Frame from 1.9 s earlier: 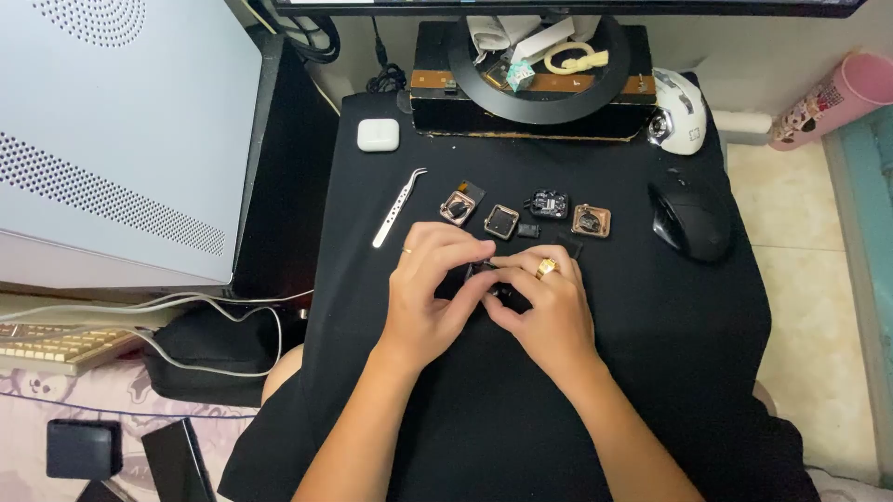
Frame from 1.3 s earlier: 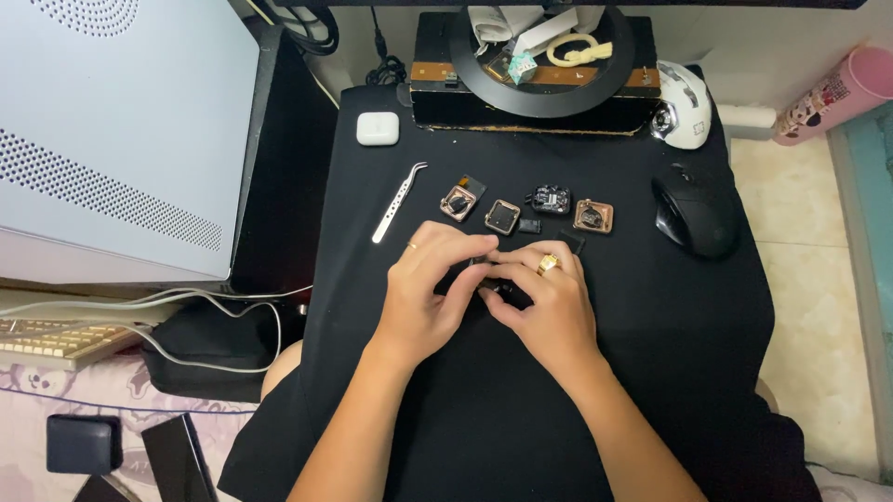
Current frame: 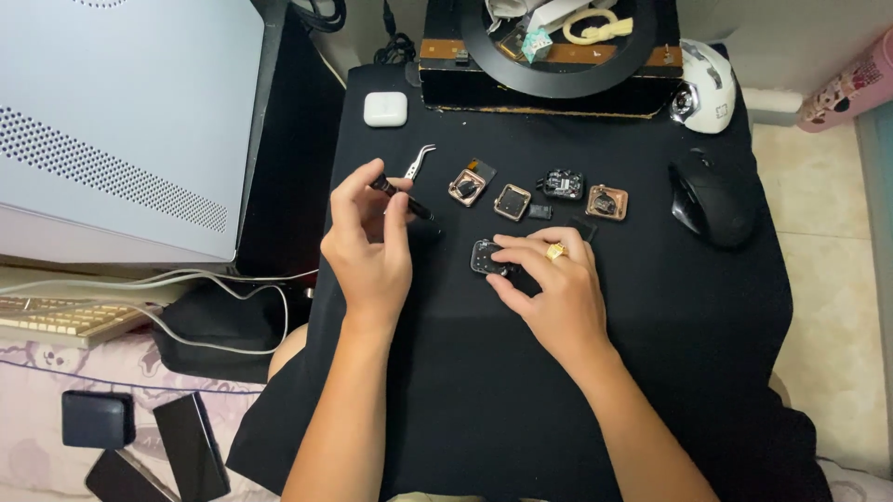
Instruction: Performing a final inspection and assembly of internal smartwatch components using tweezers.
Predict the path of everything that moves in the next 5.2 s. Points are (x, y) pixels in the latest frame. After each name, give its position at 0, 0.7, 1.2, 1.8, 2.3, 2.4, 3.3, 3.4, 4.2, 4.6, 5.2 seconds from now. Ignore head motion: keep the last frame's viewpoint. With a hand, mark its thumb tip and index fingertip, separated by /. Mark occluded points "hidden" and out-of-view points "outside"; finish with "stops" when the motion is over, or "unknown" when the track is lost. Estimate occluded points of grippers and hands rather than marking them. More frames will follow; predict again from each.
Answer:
small black precision screwdriver: (405, 199) (405, 200) (441, 212) (444, 213) (444, 218) (446, 220) (456, 226) (456, 226) (490, 221) (490, 219) hidden
left hand: (397, 191)/(378, 166) (397, 191)/(379, 165) (440, 210)/(420, 177) (444, 212)/(425, 181) (445, 216)/(427, 186) (445, 216)/(425, 186) (459, 222)/(446, 195) (459, 222)/(446, 195) (496, 222)/(505, 191) (495, 218)/(503, 191) (499, 223)/(497, 199)
right hand: (494, 271)/(494, 259) (493, 267)/(495, 262) (496, 264)/(498, 258) (501, 262)/(504, 266) (492, 271)/(511, 257) (488, 277)/(513, 252) (493, 281)/(511, 259) stops

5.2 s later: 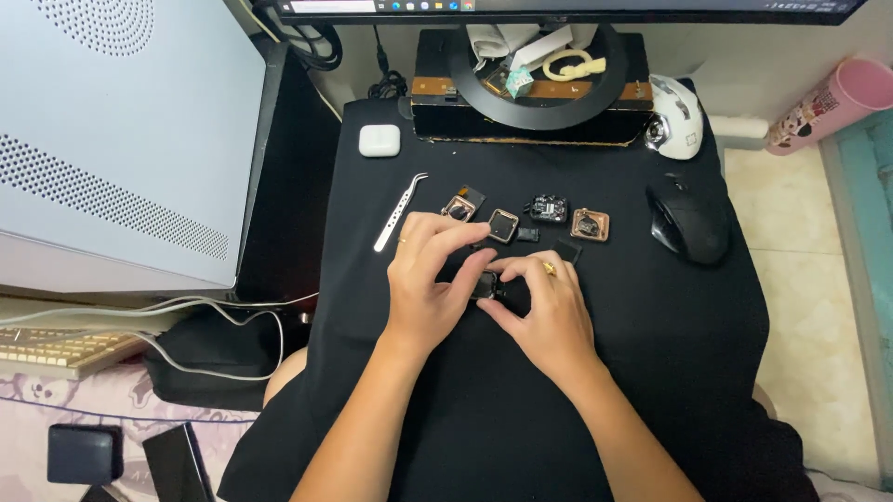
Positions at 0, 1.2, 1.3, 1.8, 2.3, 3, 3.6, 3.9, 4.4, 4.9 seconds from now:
dark gray smartwatch case: (486, 286) (509, 308) stops
left hand: (489, 246)/(487, 224) (513, 277)/(526, 261) (514, 276)/(533, 267) (513, 285)/(519, 262) (513, 279)/(520, 259) (506, 274)/(528, 257) (506, 274)/(523, 256) stops
right hand: (487, 301)/(506, 285) (497, 326)/(503, 298) (501, 327)/(503, 300) (500, 328)/(503, 303) (501, 328)/(500, 304) (499, 329)/(500, 298) (500, 329)/(500, 299) stops

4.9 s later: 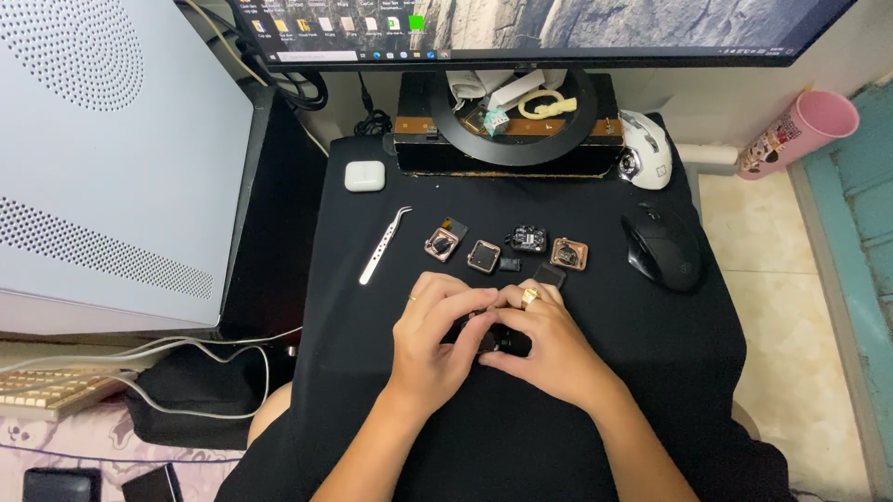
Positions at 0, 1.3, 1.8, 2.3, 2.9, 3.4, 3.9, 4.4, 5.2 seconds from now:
left hand: (490, 309)/(495, 291) (489, 305)/(507, 287) (488, 305)/(503, 288) (489, 305)/(503, 290) (492, 317)/(509, 284) (486, 321)/(504, 282) (487, 320)/(503, 284) (484, 320)/(502, 280) (484, 324)/(491, 273)

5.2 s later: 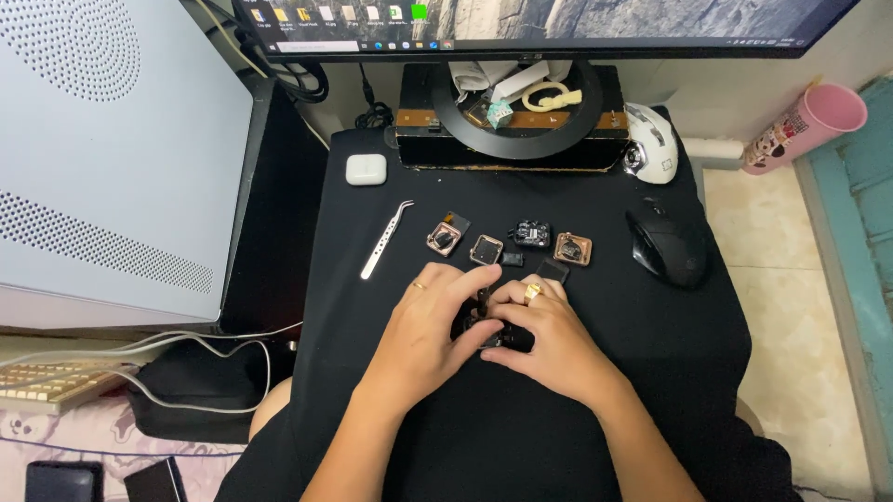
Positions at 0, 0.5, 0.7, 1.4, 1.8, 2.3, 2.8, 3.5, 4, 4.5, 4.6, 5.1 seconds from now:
small black precision screwdriver: (480, 300) (481, 296) (481, 296) (481, 296) (482, 295) (419, 273) (397, 258) (434, 261) (423, 261) (460, 268) (454, 268) (460, 276)
dark gray smartwatch case: (493, 336) (488, 334) (486, 334) (488, 335) (487, 335) (481, 320) (486, 209) stops
black smartwatch body with exposed circuitry: (532, 233) (532, 233) (532, 233) (532, 233) (532, 233) (532, 233) (539, 231) (550, 229) (513, 298) (535, 284) (531, 287) (519, 296)
left hand: (487, 320)/(495, 269) (485, 314)/(494, 265) (480, 314)/(493, 267) (487, 313)/(493, 266) (484, 308)/(493, 267) (428, 281)/(386, 244) (410, 266)/(361, 223) (445, 277)/(422, 221) (432, 270)/(405, 219) (485, 295)/(493, 280) (482, 292)/(488, 277) (497, 306)/(489, 298)
right hand: (482, 352)/(488, 328) (483, 356)/(490, 329) (483, 354)/(490, 326) (484, 354)/(487, 326) (483, 354)/(486, 326) (479, 339)/(478, 306) (489, 227)/(491, 201) (538, 241)/(538, 212) (502, 320)/(507, 279) (555, 286)/(521, 270) (556, 286)/(516, 275) (539, 295)/(507, 275)

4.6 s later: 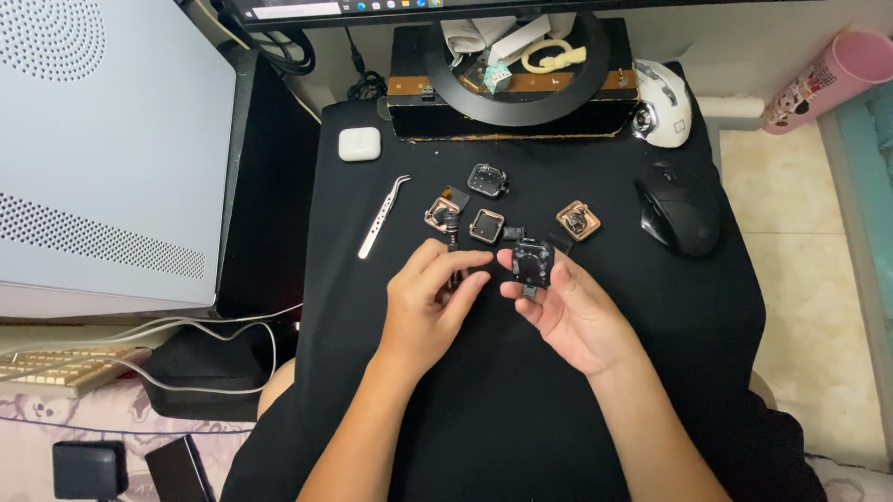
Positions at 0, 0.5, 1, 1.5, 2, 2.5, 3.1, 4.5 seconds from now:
small black precision screwdriver: (452, 244) (459, 252) (459, 252) (436, 240) (425, 250) (459, 274) (466, 272) hidden
black smartwatch body with exposed circuitry: (532, 262) (518, 272) (519, 271) (518, 269) (500, 294) (501, 294) (503, 294) (512, 298)
left hand: (482, 268)/(487, 253) (498, 282)/(489, 274) (493, 276)/(491, 275) (450, 260)/(472, 253) (440, 259)/(394, 215) (479, 278)/(453, 241) (483, 278)/(464, 244) (498, 286)/(514, 258)
right hand: (559, 260)/(518, 249) (541, 270)/(509, 250) (535, 273)/(516, 253) (538, 271)/(507, 257) (495, 314)/(490, 274) (501, 320)/(496, 280) (498, 319)/(495, 278) (500, 320)/(501, 284)

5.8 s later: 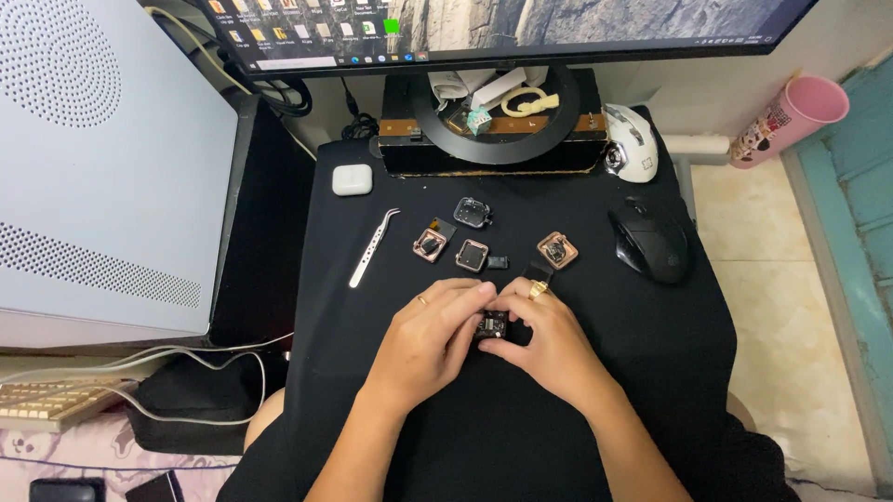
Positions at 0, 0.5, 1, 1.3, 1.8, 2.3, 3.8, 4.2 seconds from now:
left hand: (479, 310)/(495, 279) (480, 313)/(493, 284) (478, 311)/(489, 279) (474, 312)/(487, 283) (477, 312)/(496, 292) (473, 314)/(482, 293) stops

